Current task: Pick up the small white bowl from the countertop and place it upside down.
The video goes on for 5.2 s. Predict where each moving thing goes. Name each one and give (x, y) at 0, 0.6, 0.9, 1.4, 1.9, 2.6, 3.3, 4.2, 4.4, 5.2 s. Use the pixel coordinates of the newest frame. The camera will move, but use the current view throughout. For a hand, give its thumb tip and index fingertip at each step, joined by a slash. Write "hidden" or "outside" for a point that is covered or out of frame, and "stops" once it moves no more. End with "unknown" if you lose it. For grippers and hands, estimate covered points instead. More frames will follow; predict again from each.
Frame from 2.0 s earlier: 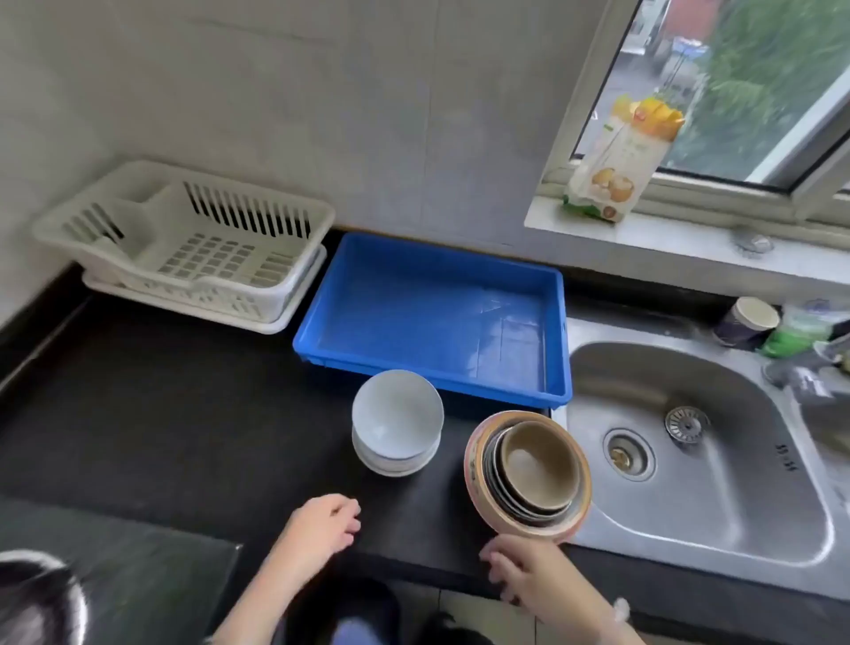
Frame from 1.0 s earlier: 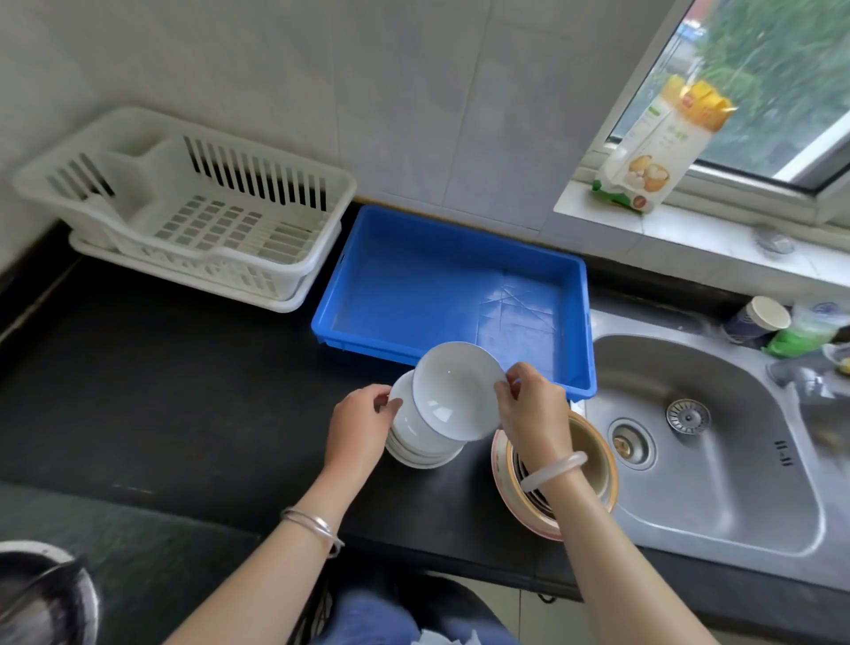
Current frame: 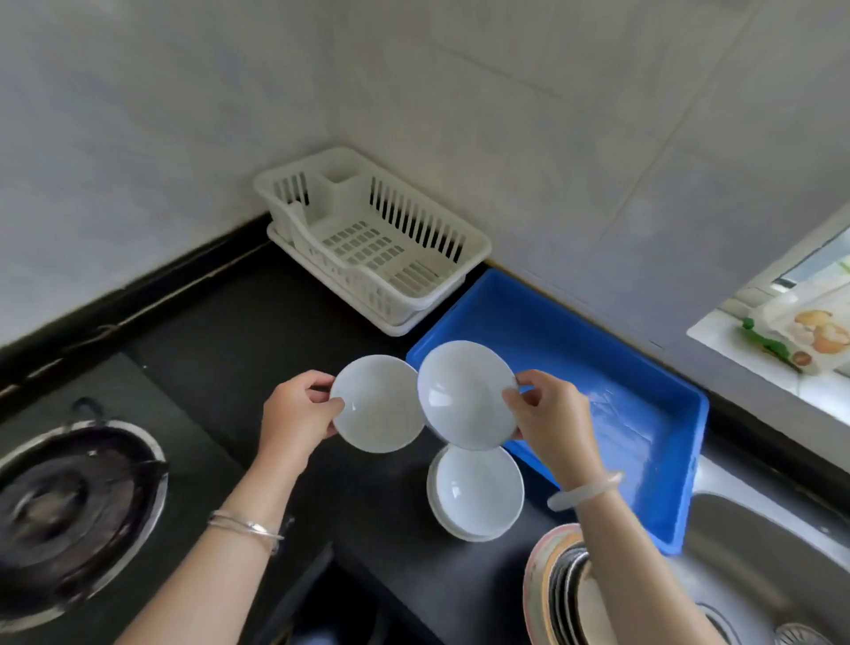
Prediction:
small white bowl: (467, 395) (296, 296) (282, 278) (273, 274) (257, 265) (245, 257) stops
small white bowl: (377, 403) (226, 325) (210, 305) (207, 299) (194, 294) (186, 288) stops
small white bowl: (478, 489) (478, 489) (478, 489) (478, 489) (478, 489) (478, 489) (478, 489) (504, 485) (522, 485) (433, 388)
small white bowl: hidden hidden hidden hidden hidden hidden hidden (455, 488) (463, 485) (352, 391)
left hand: (340, 400)/(341, 380) (196, 338)/(184, 326) (185, 319)/(173, 311) (184, 315)/(174, 309) (184, 311)/(174, 313) (179, 310)/(168, 307) (403, 401)/(409, 394) (448, 460)/(447, 443) (447, 457)/(448, 445) (312, 383)/(315, 369)
right hand: (511, 391)/(503, 391) (328, 292)/(325, 290) (311, 279)/(306, 275) (300, 279)/(298, 273) (284, 277)/(276, 274) (268, 266)/(276, 268) (454, 366)/(442, 366) (547, 480)/(551, 478) (564, 482)/(568, 481) (470, 391)/(468, 376)

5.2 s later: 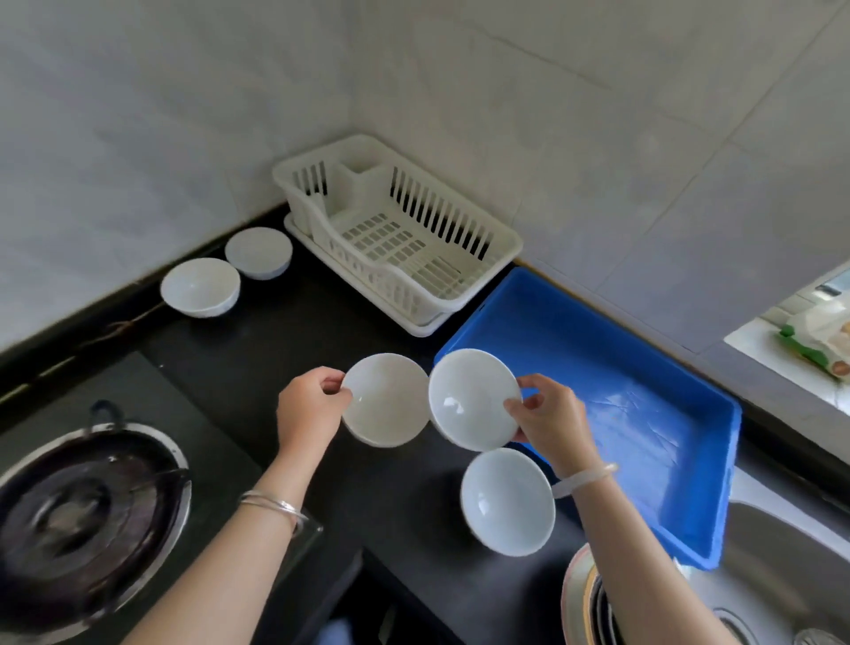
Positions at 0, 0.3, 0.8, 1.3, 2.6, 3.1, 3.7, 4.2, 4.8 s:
small white bowl: (474, 399) (385, 350) (327, 306) (318, 308) (306, 289) stops
small white bowl: (385, 399) (301, 371) (252, 335) (244, 336) (247, 329) stops
small white bowl: (507, 501) (507, 501) (507, 501) (507, 501) (507, 501) (507, 501) (501, 495) (536, 482) (443, 398)
wide white bowl: hidden hidden hidden hidden hidden hidden hidden (491, 508) (359, 423)
left hand: (344, 390)/(346, 375) (263, 378)/(265, 366) (219, 352)/(216, 342) (216, 355)/(210, 349) (268, 375)/(262, 373) (443, 452)/(442, 436) (463, 487)/(461, 468) (470, 490)/(466, 464) (321, 439)/(314, 415)
right hand: (510, 401)/(507, 386) (418, 351)/(418, 340) (354, 313)/(359, 304) (342, 315)/(346, 307) (359, 306)/(354, 304) (544, 465)/(535, 464) (559, 489)/(561, 493) (589, 487)/(586, 490) (479, 403)/(481, 402)

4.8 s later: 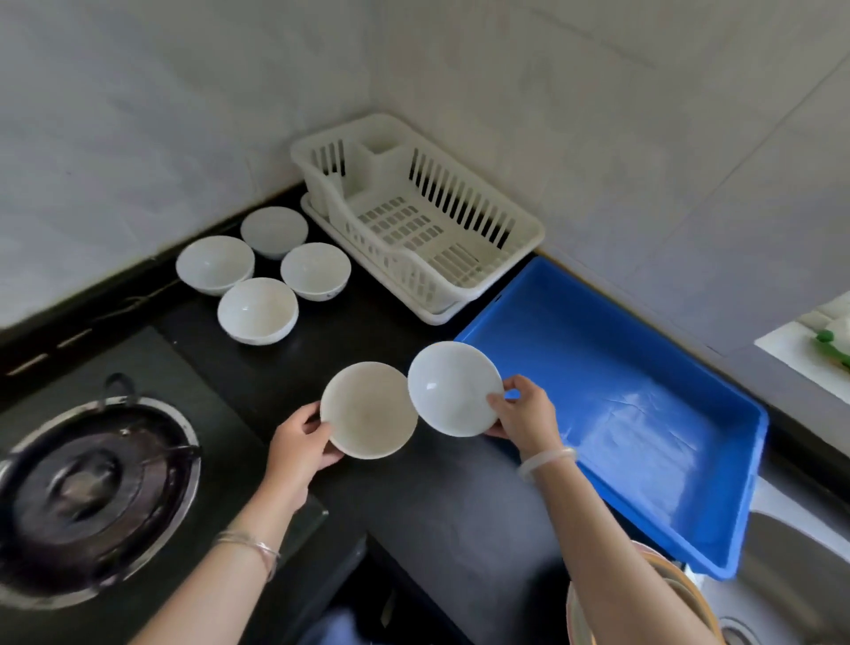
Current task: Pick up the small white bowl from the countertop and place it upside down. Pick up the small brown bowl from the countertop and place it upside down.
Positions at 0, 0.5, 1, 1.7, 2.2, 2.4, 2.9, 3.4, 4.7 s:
small white bowl: (454, 388) (386, 331) (374, 326) (365, 317) stops
wide white bowl: (368, 410) (307, 374) (302, 368) stops
small brown bowl: (676, 641) (676, 641) (676, 641) (676, 641) (676, 641) (676, 641) (676, 641) outside (610, 497)
left hand: (329, 423)/(324, 400) (269, 394)/(262, 377) (266, 389)/(260, 374) (265, 386)/(262, 378) (350, 425)/(353, 420) (462, 450)/(469, 443) (657, 609)/(665, 582) (656, 601)/(658, 579) (475, 469)/(478, 472)
right hand: (491, 396)/(493, 395) (413, 338)/(416, 326) (397, 336)/(404, 326) (390, 328)/(394, 324) (457, 366)/(444, 366) (566, 447)/(551, 447) outside outside (644, 501)/(652, 508)

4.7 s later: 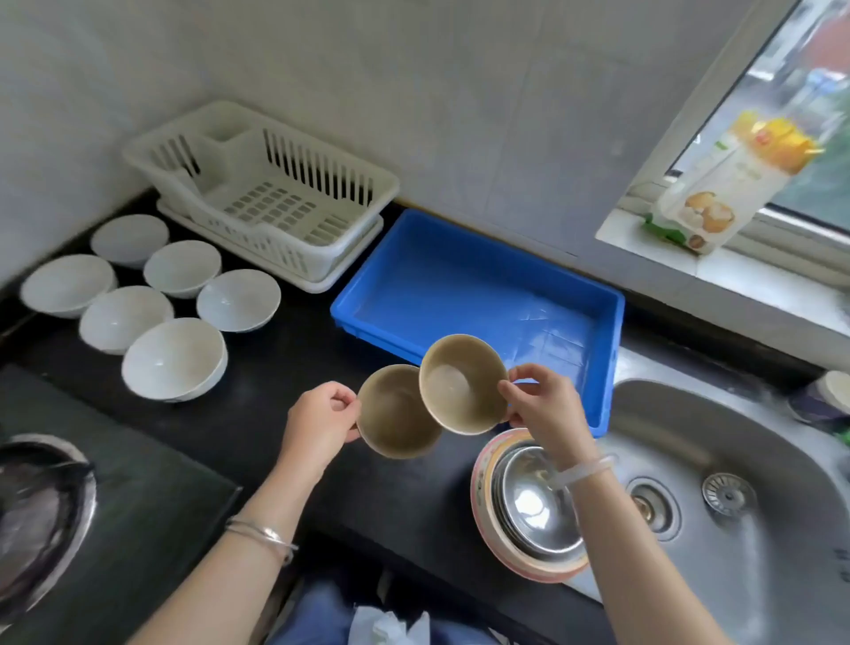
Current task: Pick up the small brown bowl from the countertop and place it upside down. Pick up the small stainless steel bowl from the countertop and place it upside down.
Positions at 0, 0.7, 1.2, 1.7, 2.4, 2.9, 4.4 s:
small brown bowl: (464, 384) (303, 343) (292, 340) stops
small brown bowl: (398, 412) (263, 408) (256, 404) (255, 406) (245, 403) stops
small stainless steel bowl: (538, 501) (538, 501) (538, 501) (538, 501) (538, 501) (538, 501) (597, 472)
left hand: (358, 400)/(359, 401) (212, 418)/(215, 422) (206, 420)/(208, 416) (202, 417)/(204, 413) (368, 405)/(372, 387) (518, 474)/(525, 443) (509, 439)/(515, 440)
right hand: (502, 383)/(506, 386) (339, 343)/(337, 339) (324, 341)/(327, 336) (322, 339)/(325, 338) (487, 407)/(480, 406) (586, 507)/(587, 507) (636, 492)/(635, 481)

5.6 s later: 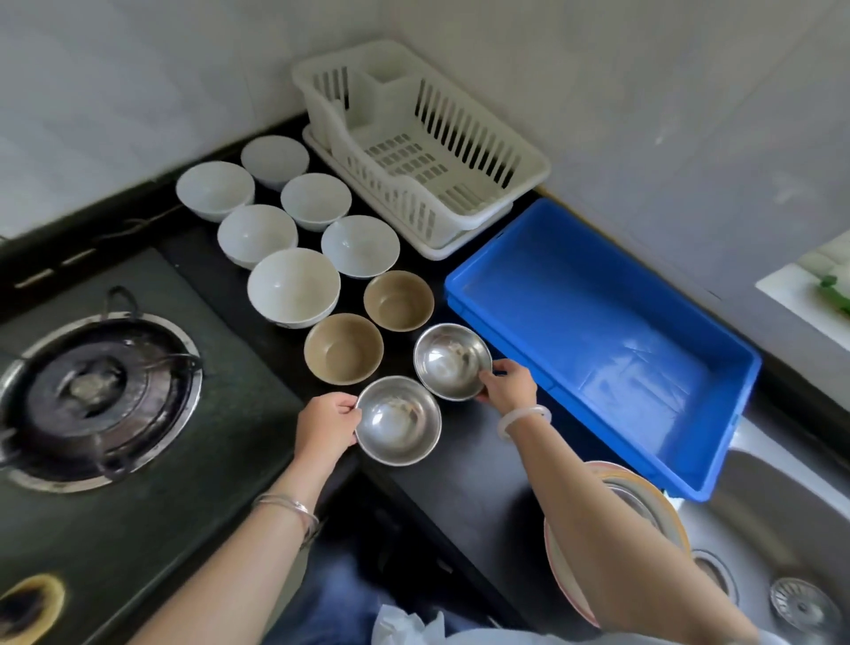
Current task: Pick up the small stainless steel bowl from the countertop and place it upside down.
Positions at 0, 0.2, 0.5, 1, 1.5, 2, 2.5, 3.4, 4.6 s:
small stainless steel bowl: (631, 551) (631, 551) (631, 551) (631, 551) (631, 551) (631, 551) (639, 548) (644, 489) (470, 481)
small stainless steel bowl: hidden hidden hidden hidden hidden hidden hidden (616, 551) (523, 407)
left hand: (355, 411)/(359, 402) (353, 411)/(358, 403) (349, 405)/(356, 402) (344, 404)/(346, 396) (413, 396)/(417, 382) (615, 514)/(609, 476) (605, 484)/(602, 476) (593, 428)/(581, 439) (436, 443)/(438, 456)
right hand: (482, 372)/(484, 366) (478, 371)/(481, 365) (474, 366)/(480, 361) (476, 369)/(476, 365) (558, 415)/(549, 409) (677, 581)/(687, 573) (669, 586)/(680, 579) (671, 586)/(675, 588) (574, 426)/(568, 436)

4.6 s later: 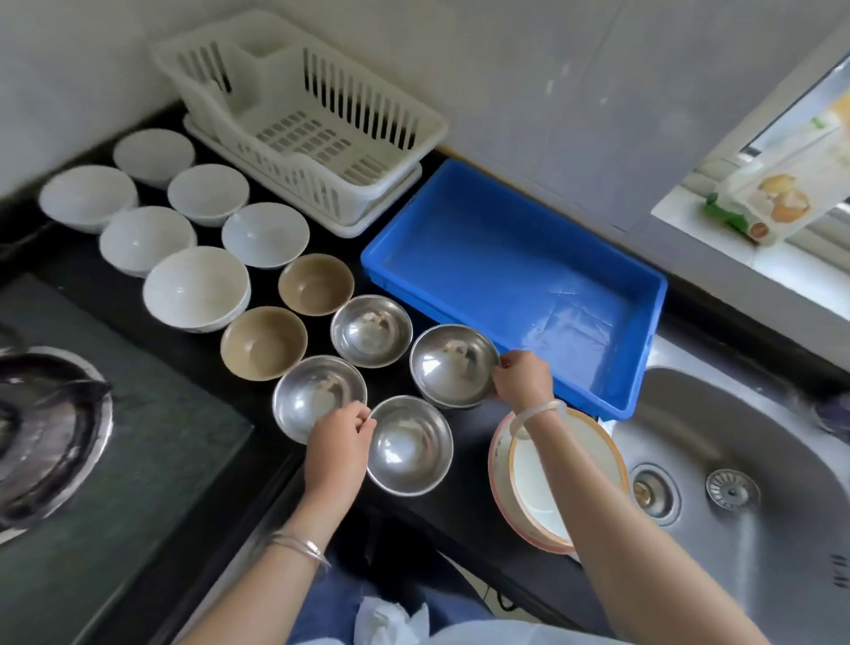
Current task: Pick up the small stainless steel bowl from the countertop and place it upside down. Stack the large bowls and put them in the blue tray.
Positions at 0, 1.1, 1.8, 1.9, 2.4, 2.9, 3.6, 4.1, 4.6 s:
large orange-rimmed bowl: (567, 479) (567, 479) (567, 479) (567, 479) (563, 469) (554, 455) (670, 540) (659, 588) (658, 585)
left hand: (371, 417)/(374, 429) (373, 405)/(379, 394) (432, 385)/(436, 382) (469, 395)/(473, 391) (524, 431)/(517, 426) (516, 407)/(513, 412) (633, 475)/(627, 479) (628, 529)/(619, 527) (626, 519)/(622, 508)
right hand: (505, 374)/(499, 385) (488, 370)/(481, 376) (554, 368)/(547, 360) (593, 398)/(586, 388) (612, 492)/(608, 480) (608, 485)/(597, 488) (741, 599)/(722, 623) (719, 643)/outside (735, 626)/(723, 620)

